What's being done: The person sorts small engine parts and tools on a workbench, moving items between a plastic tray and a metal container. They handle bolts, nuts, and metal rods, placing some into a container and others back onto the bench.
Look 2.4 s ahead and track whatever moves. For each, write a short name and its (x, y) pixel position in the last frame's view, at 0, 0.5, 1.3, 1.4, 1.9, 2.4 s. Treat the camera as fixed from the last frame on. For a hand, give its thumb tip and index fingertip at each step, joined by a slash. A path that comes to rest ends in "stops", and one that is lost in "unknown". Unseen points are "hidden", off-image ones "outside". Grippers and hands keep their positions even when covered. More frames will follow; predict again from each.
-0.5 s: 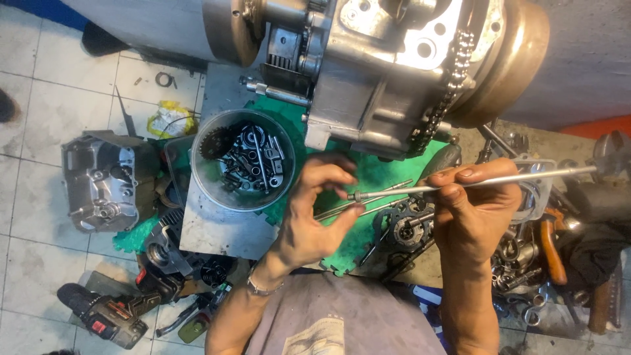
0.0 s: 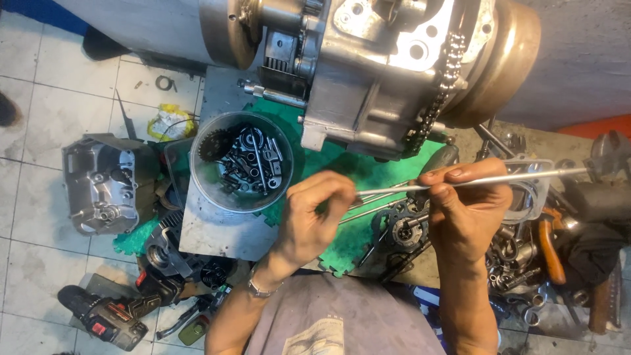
long metal stud rod with nut: (469, 181) (466, 181) (292, 216) (306, 206) (274, 223) (269, 216)
left hand: (354, 209)/(353, 191) (376, 215)/(341, 167) (290, 217)/(295, 194) (320, 207)/(320, 187) (341, 212)/(339, 198) (341, 214)/(339, 200)
right hand: (442, 182)/(456, 176) (445, 183)/(460, 180) (337, 227)/(331, 216) (330, 226)/(326, 221) (364, 205)/(367, 186) (365, 203)/(369, 193)

